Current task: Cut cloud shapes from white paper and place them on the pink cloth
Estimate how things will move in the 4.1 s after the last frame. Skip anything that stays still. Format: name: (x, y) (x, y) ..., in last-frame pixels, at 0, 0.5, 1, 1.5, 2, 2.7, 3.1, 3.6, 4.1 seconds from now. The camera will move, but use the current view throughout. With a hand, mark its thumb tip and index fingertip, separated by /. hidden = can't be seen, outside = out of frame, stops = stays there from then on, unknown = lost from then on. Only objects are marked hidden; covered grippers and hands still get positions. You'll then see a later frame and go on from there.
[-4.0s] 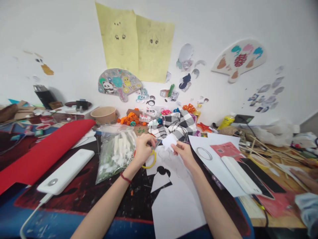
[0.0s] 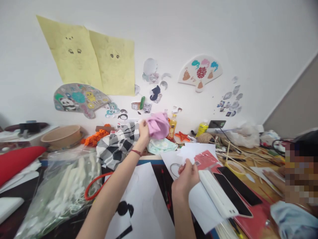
white paper cloud cutout: (188, 155) (200, 162) (200, 161) (195, 161) (178, 162) (156, 164) (156, 164) (166, 162) (183, 160)
black and white checkered cloth: (117, 146) (117, 146) (117, 146) (117, 146) (117, 146) (117, 146) (115, 134) (154, 112) (169, 149)
purple cloth: (158, 125) (120, 135) (121, 138) (121, 138) (121, 138) (129, 139) (119, 110) (154, 86) (165, 136)
light green patterned cloth: (161, 145) (161, 145) (165, 144) (143, 96) (114, 152) (126, 223) stops
pink polka-dot cloth with fabric flowers: hidden hidden hidden hidden hidden hidden hidden (137, 144) (147, 165)
left hand: (153, 121)/(151, 119) (136, 137)/(133, 135) (162, 141)/(160, 138) (131, 93)/(127, 92) (76, 99)/(75, 103) (126, 144)/(124, 139) (113, 108)/(111, 106) (144, 84)/(143, 84) (157, 133)/(155, 130)
right hand: (188, 159)/(189, 170) (199, 166)/(199, 174) (198, 166)/(199, 174) (193, 162)/(194, 168) (155, 166)/(158, 175) (161, 160)/(161, 170) (162, 160)/(162, 172) (169, 160)/(169, 171) (186, 162)/(189, 173)

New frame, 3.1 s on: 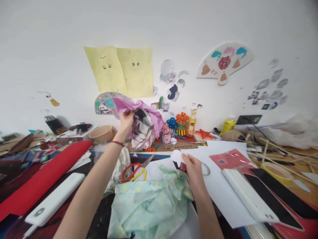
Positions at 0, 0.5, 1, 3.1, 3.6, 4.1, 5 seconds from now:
white paper cloud cutout: (177, 157) (187, 156) (204, 155) (185, 157) (186, 156) (190, 155) (218, 161)
black and white checkered cloth: (143, 129) (172, 110) (188, 144) (181, 149) stops
purple cloth: (142, 110) (171, 85) (184, 132) (178, 133) stops
light green patterned cloth: (151, 206) (151, 206) (151, 206) (152, 210) (156, 204) (154, 212) (176, 125)
pink polka-dot cloth with fabric flowers: hidden (160, 137) (169, 158) stops
left hand: (137, 109)/(135, 107) (162, 84)/(161, 84) (176, 130)/(174, 127) (177, 183)/(174, 178) (176, 157)/(173, 162) (169, 228)/(174, 202) (177, 137)/(175, 132)
right hand: (182, 154)/(183, 164) (189, 154)/(189, 164) (208, 157)/(211, 168) (189, 160)/(188, 157) (189, 161)/(188, 159) (194, 160)/(193, 155) (219, 164)/(223, 164)

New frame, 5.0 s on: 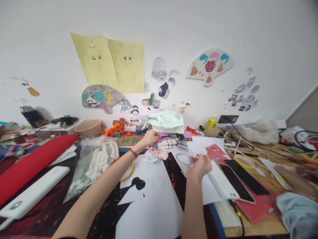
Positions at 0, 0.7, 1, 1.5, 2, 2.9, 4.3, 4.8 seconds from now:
white paper cloud cutout: (199, 152) (186, 148) (179, 147) (175, 148) (188, 149) (166, 148) hidden hidden
light green patterned cloth: (165, 121) (157, 120) (157, 120) (157, 120) (157, 120) (157, 120) (157, 120) hidden
pink polka-dot cloth with fabric flowers: (157, 153) (161, 133) (161, 127) (161, 119) (147, 135) (119, 168) (106, 176) (45, 165)
left hand: (165, 131)/(164, 127) (160, 124)/(159, 121) unknown
right hand: (199, 155)/(202, 155) (187, 151)/(190, 147) (181, 150)/(182, 146) (179, 150)/(180, 147) (188, 152)/(192, 150) (164, 152)/(168, 147) (129, 148)/(135, 122) (120, 127)/(133, 127)

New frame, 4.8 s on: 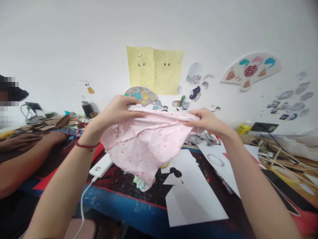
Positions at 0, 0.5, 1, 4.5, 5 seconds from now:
pink polka-dot cloth with fabric flowers: (147, 141) (169, 127) (177, 114) (180, 181) (180, 190)
left hand: (145, 114)/(136, 113) (140, 108)/(129, 109) (153, 117)/(157, 120) (186, 225)/(187, 220) unknown
right hand: (184, 123)/(190, 124) (202, 99)/(211, 103) (208, 120)/(208, 119) (224, 142)/(220, 138) (233, 159)/(237, 155)

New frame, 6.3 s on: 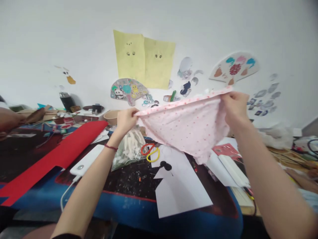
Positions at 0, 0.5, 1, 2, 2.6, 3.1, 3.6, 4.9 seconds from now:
white paper cloud cutout: hidden hidden hidden hidden hidden hidden (241, 176) (162, 171)
pink polka-dot cloth with fabric flowers: (186, 125) (186, 94) (169, 109) (157, 158) (148, 156) (147, 156) (157, 162) (156, 162)
left hand: (136, 115)/(140, 113) (112, 51)/(112, 53) (115, 57)/(113, 62) (173, 194)/(173, 172) (163, 152)/(164, 158) (165, 158)/(166, 164) (190, 196)/(193, 194) (147, 190)/(152, 185)
right hand: (221, 92)/(224, 100) (263, 41)/(262, 56) (220, 65)/(218, 71) (207, 164)/(204, 164) (182, 162)/(183, 156) (185, 159)/(187, 159) (245, 176)/(251, 168) (167, 182)/(165, 167)

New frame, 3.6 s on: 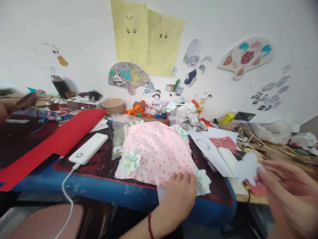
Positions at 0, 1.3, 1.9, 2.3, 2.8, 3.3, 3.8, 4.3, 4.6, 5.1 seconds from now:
white paper cloud cutout: (247, 169) (163, 161) (163, 161) (163, 161) (163, 161) (166, 161) (166, 157) (168, 167) (167, 167) (166, 168)
left hand: (190, 185)/(192, 183) (147, 178)/(152, 174) (145, 176)/(146, 175) (145, 178)/(147, 175) (156, 168)/(158, 154) (160, 168)/(162, 164) (163, 166)/(167, 161) (167, 181)/(170, 175) (166, 181)/(169, 177) (162, 173)/(167, 163)
right hand: (251, 169)/(257, 161) (167, 171)/(165, 157) (173, 160)/(170, 152) (171, 162)/(168, 150) (170, 172)/(169, 154) (168, 172)/(167, 153) (168, 172)/(168, 154) (176, 164)/(170, 156) (177, 166)/(170, 157) (174, 176)/(165, 165)

